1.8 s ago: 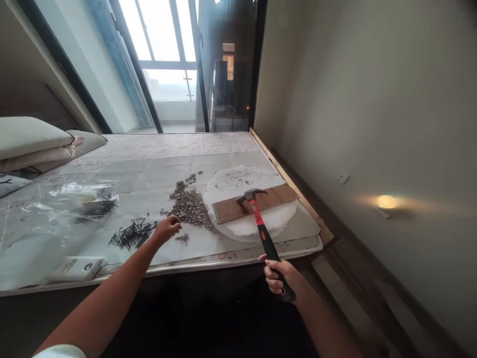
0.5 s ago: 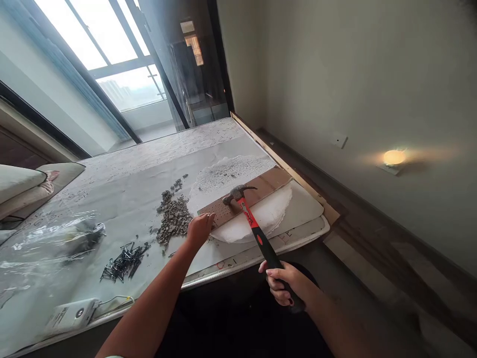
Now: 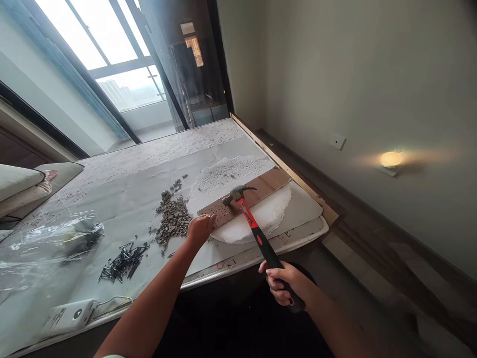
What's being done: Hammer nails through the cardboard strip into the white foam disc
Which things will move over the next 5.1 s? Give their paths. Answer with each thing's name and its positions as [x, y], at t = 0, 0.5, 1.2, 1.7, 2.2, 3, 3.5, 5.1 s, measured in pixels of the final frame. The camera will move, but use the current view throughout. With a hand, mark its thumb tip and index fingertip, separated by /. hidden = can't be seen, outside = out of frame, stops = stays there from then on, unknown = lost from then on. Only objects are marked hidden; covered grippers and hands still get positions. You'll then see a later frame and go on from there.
red and black claw hammer: [258, 234] [258, 236] [252, 235] [240, 242] [237, 245] [235, 250] [238, 249] [243, 261]
left hand: [214, 215]/[209, 229] [216, 219]/[213, 231] [217, 227]/[211, 225] [213, 223]/[214, 222] [213, 226]/[214, 225] [214, 226]/[216, 226] [215, 227]/[217, 226] [182, 264]/[176, 268]
right hand: [267, 272]/[262, 272] [267, 273]/[262, 274] [264, 257]/[255, 257] [266, 302]/[258, 266] [261, 314]/[256, 272] [260, 316]/[255, 273] [264, 312]/[257, 269] [259, 318]/[262, 305]

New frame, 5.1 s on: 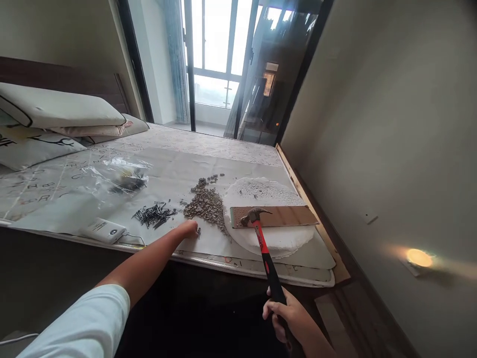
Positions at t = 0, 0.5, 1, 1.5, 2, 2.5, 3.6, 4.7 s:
red and black claw hammer: [265, 255] [268, 256] [270, 255] [286, 246] [285, 248] [287, 249] [283, 246] [288, 236]
small silver nail: hidden hidden hidden [242, 210] [248, 214] stops
right hand: [266, 300]/[267, 296] [267, 293]/[268, 295] [269, 292]/[268, 294] [283, 284]/[282, 281] [284, 284]/[283, 281] [286, 285]/[285, 281] [283, 282]/[285, 284] [293, 285]/[291, 281]

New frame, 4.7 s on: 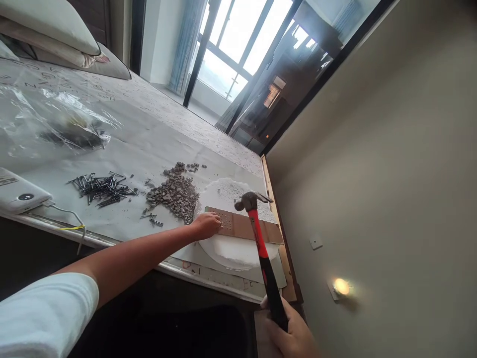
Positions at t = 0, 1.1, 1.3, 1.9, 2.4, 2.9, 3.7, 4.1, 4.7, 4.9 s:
red and black claw hammer: [265, 261] [257, 258] [240, 266] [253, 268] [249, 273] stops
left hand: [222, 229]/[214, 234] [213, 222]/[207, 223] [213, 217]/[208, 219] [174, 205]/[171, 207] [159, 222]/[151, 217] [174, 204]/[172, 205] [225, 215]/[215, 222] [229, 222]/[220, 226] [231, 225]/[216, 229] [229, 227]/[216, 230]
right hand: [260, 320]/[257, 313] [257, 316]/[258, 312] [248, 319]/[251, 315] [252, 316]/[247, 312] [244, 320]/[239, 316] [242, 319]/[238, 315] [245, 316]/[241, 308] stops

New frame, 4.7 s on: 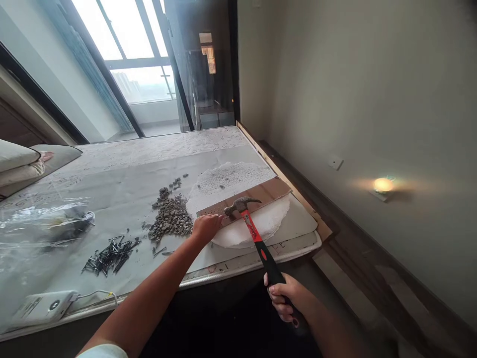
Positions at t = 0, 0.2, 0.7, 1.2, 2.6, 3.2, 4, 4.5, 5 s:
red and black claw hammer: [261, 246] [261, 247] [255, 246] [251, 247] [245, 252] [250, 247] [266, 242] [269, 242] [268, 238]
left hand: [223, 216]/[216, 227] [224, 219]/[216, 227] [222, 220]/[217, 226] [220, 222]/[221, 224] [220, 226]/[219, 229] [196, 213]/[202, 213] unknown
right hand: [272, 291]/[268, 284] [272, 292]/[267, 285] [268, 291]/[266, 282] [280, 308]/[276, 294] [276, 305]/[276, 296] [274, 303]/[276, 295] [280, 289]/[286, 289] [284, 289]/[286, 282] [282, 284]/[282, 276]

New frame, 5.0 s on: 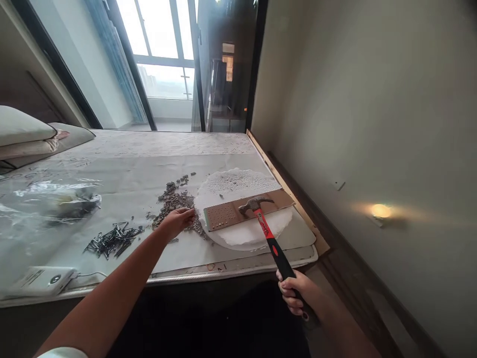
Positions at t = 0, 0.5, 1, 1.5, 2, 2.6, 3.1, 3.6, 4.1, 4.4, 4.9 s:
red and black claw hammer: [272, 242] [272, 240] [273, 241] [272, 241] [269, 239] [264, 237] [264, 239] [267, 234] [255, 252] [261, 244] [270, 235]
left hand: [196, 211]/[193, 215] [228, 214]/[225, 220] [230, 214]/[225, 223] [230, 217]/[225, 223] [230, 219]/[227, 225] [230, 221]/[229, 225] [231, 222]/[229, 226] [231, 222]/[229, 226] [225, 224]/[225, 224] [212, 213]/[213, 212] [172, 230]/[170, 231]
right hand: [282, 286]/[281, 279] [285, 284]/[282, 278] [286, 283]/[283, 277] [285, 284]/[283, 278] [285, 287]/[287, 283] [286, 292]/[289, 285] [283, 290]/[286, 288] [282, 290]/[287, 287] [278, 297]/[283, 295] [281, 293]/[283, 291] [283, 280]/[288, 279]

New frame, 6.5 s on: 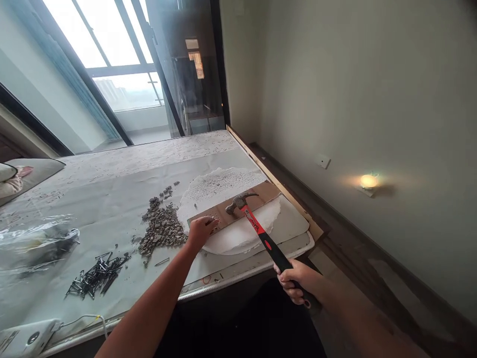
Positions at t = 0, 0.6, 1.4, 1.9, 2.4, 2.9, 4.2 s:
red and black claw hammer: [265, 238] [266, 237] [262, 241] [248, 249] [249, 245] [250, 242] [251, 249]
left hand: [218, 220]/[215, 229] [219, 220]/[217, 229] [219, 225]/[216, 233] [218, 227]/[218, 232] [219, 229]/[218, 235] [219, 229]/[218, 235] [184, 219]/[190, 220]
right hand: [282, 280]/[278, 272] [283, 279]/[280, 272] [280, 286]/[278, 276] [280, 299]/[279, 291] unknown

